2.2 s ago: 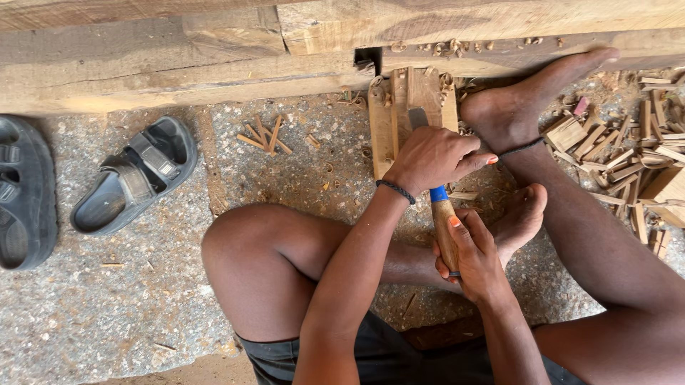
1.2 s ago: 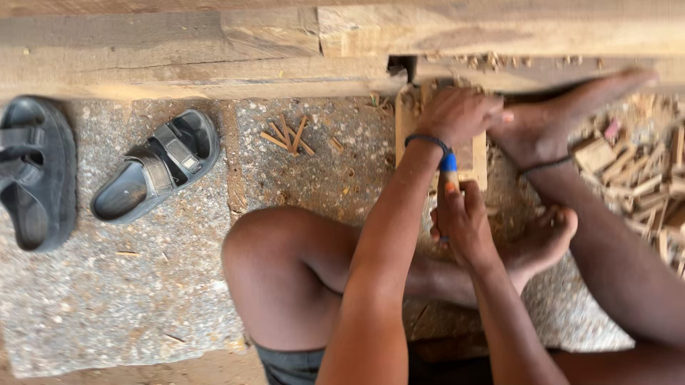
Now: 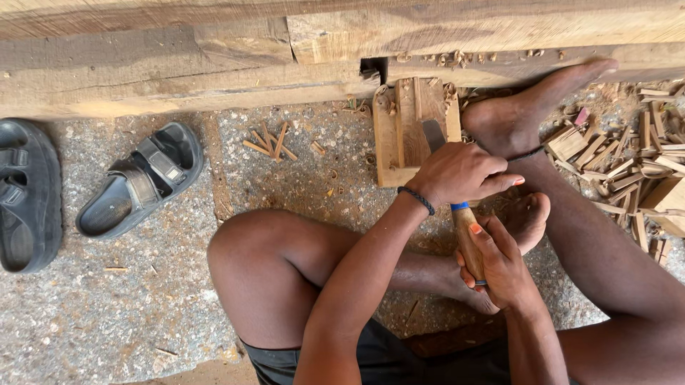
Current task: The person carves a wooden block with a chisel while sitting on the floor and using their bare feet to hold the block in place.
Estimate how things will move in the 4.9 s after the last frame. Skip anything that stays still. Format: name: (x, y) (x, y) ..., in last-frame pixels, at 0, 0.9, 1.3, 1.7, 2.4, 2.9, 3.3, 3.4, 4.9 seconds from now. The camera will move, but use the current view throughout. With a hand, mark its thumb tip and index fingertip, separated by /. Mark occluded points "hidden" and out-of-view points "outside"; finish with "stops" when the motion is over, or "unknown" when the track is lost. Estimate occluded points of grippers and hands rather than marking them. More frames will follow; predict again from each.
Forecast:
chisel with wooden handle and blue collar: (459, 204) (440, 199) (424, 175) (422, 160) (484, 148) (453, 187) (458, 197) (479, 199) (429, 184)
left hand: (518, 184)/(487, 183) (496, 161)/(471, 167) (482, 142)/(451, 148) (481, 128)/(455, 130) (417, 110)/(409, 103) (419, 129)/(408, 104) (417, 123)/(394, 98) (423, 117)/(391, 81) (479, 132)/(463, 137)
right hand: (475, 224)/(467, 234) (448, 222)/(444, 229) (427, 191)/(429, 203) (425, 178)/(424, 189) (491, 174)/(481, 181) (459, 206)/(457, 209) (461, 227)/(463, 220) (479, 230)/(479, 214) (438, 212)/(440, 186)

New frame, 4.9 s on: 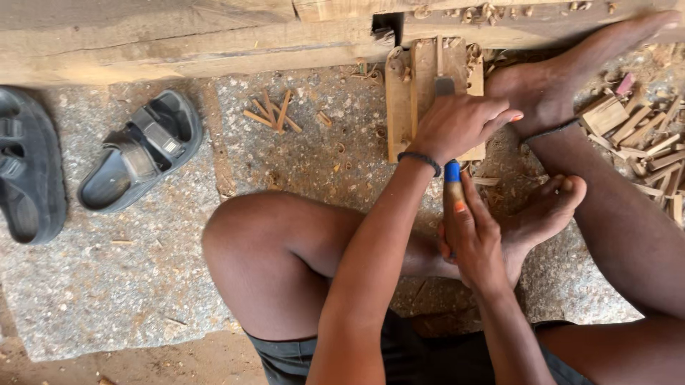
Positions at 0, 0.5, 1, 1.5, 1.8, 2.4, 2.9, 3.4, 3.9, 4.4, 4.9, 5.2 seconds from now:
chisel with wooden handle and blue collar: (452, 171) (453, 158) (456, 128) (485, 160) (482, 186) (470, 186) (464, 177) (456, 155) (454, 138) (470, 130) (488, 161) (507, 161)
thin wooden strip: (440, 57) (440, 57) (440, 57) (440, 57) (440, 57) (440, 57) (440, 57) (440, 57) (443, 62) (445, 66) stops
left hand: (515, 114)/(494, 117) (517, 104)/(499, 99) (525, 73)/(494, 82) (559, 124)/(539, 114) (551, 152)/(525, 148) (536, 147)/(503, 150) (527, 135)/(494, 141) (520, 111)/(491, 115) (525, 102)/(494, 101) (482, 90)/(469, 84) (447, 100)/(440, 66) (446, 92)/(426, 56)
right hand: (461, 205)/(465, 175) (460, 191)/(462, 161) (461, 167)/(467, 133) (499, 191)/(499, 162) (497, 218)/(490, 189) (488, 217)/(481, 189) (484, 208)/(476, 182) (467, 185)/(465, 158) (459, 168)/(465, 141) (486, 163)/(479, 136) (503, 192)/(496, 169) (514, 195)/(508, 174)

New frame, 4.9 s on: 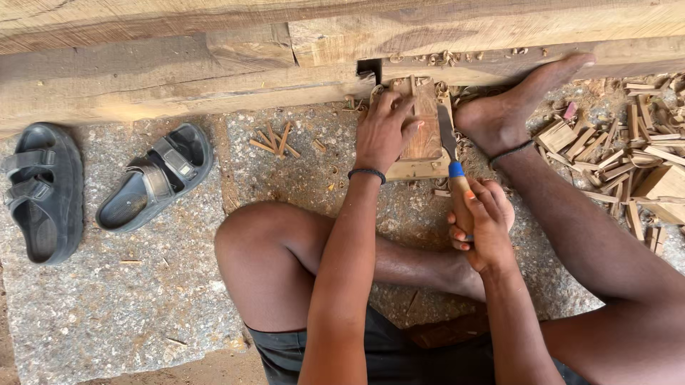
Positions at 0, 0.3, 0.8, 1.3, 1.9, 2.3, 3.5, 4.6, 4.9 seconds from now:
chisel with wooden handle and blue collar: (455, 169) (469, 167) (483, 176) (467, 170) (434, 179) (429, 161) (488, 172) (436, 168) (507, 149)
left hand: (418, 124)/(410, 96) (417, 117)/(398, 89) (427, 126)/(414, 98) (428, 129)/(418, 97) (480, 150)/(474, 114) (465, 124)/(464, 112) (419, 127)/(410, 102) (395, 103)/(387, 83) (407, 109)/(380, 98)
right hand: (469, 193)/(463, 177) (477, 193)/(473, 178) (487, 206)/(492, 184) (472, 199)/(473, 179) (446, 197)/(442, 179) (442, 182)/(434, 165) (497, 196)/(488, 178) (452, 193)/(445, 174) (513, 181)/(507, 162)

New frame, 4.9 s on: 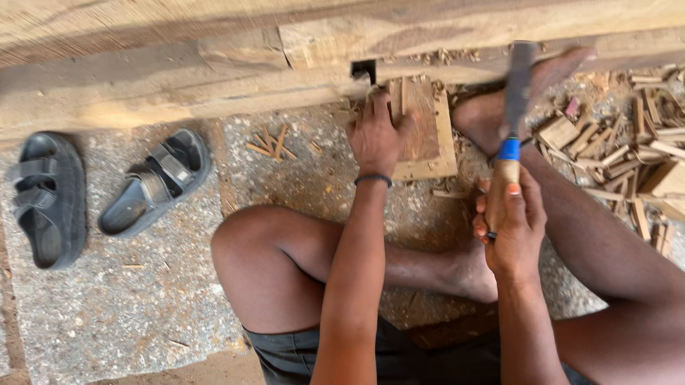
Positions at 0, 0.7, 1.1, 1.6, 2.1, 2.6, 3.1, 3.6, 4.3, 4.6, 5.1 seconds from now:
chisel with wooden handle and blue collar: (510, 150) (568, 167) (627, 183) outside outside outside outside outside outside outside outside
left hand: (410, 109)/(383, 99) (277, 122)/(239, 102) (305, 208)/(292, 216) (391, 246)/(353, 244) (350, 245)/(315, 249) (502, 179)/(487, 170) (675, 151)/outside outside (601, 136)/(598, 128) (614, 149)/(603, 139) (622, 164)/(627, 155)
right hand: (516, 183)/(510, 162) (564, 201)/(557, 185) (614, 207)/(608, 204) outside outside outside outside outside outside outside outside

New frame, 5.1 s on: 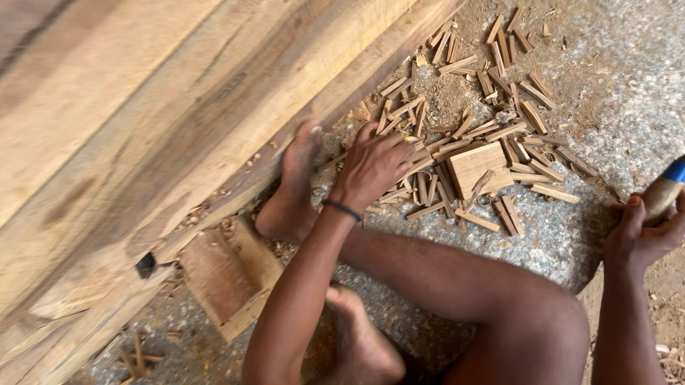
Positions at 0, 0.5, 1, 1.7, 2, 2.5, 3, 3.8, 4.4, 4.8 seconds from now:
chisel with wooden handle and blue collar: (675, 172) (555, 198) (366, 239) (304, 287) (297, 300) (295, 299) (287, 318) (280, 317) (255, 306) (258, 290)
thin wooden strip: hidden hidden (177, 275) (168, 279) (181, 264) (133, 301) stops
left hand: (411, 163)/(409, 152) (236, 246)/(242, 242) (210, 254)/(214, 243) (224, 259)/(182, 236) (230, 248)/(193, 230) (221, 258)/(158, 241) (312, 291)/(307, 255) (309, 277)/(294, 278) (286, 257)/(271, 262) (287, 243)/(274, 249)
right hand: (640, 207)/(670, 197) (373, 135)/(417, 113) (349, 277)/(374, 238) (322, 323)/(327, 290) (314, 330)/(317, 292) (315, 329)/(313, 295) (304, 341)/(302, 309) (289, 340)/(287, 309) (260, 332)/(265, 298) (263, 317)/(261, 287)

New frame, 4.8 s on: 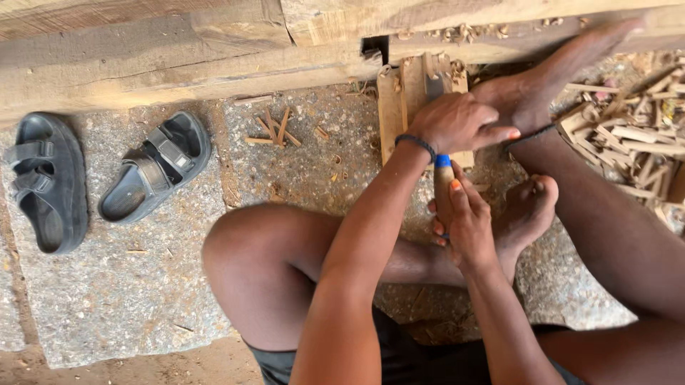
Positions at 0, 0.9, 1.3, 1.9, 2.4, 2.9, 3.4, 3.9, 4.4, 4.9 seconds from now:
chisel with wooden handle and blue collar: (442, 161) (528, 145) (477, 178) (457, 168) (445, 153) (567, 160) (539, 196) (504, 195) (458, 203) (453, 196)
thin wooden strip: (429, 66) (429, 66) (429, 66) (429, 66) (437, 76) (444, 84) (428, 87) (423, 81) stops
left hand: (515, 140)/(470, 139) (607, 135)/(576, 130) (538, 164)/(501, 166) (509, 138)/(481, 146) (501, 110)/(471, 119) (441, 109)/(417, 74) (432, 113)/(418, 88) (429, 106)/(412, 78) (521, 183)/(518, 152) (521, 166)/(488, 163)
right hand: (456, 184)/(451, 161) (548, 184)/(537, 151) (502, 203)/(488, 181) (472, 191)/(465, 169) (458, 174)/(453, 152) (571, 195)/(567, 164) (545, 226)/(547, 198) (513, 227)/(511, 203) (473, 232)/(470, 203) (469, 226)/(465, 200)

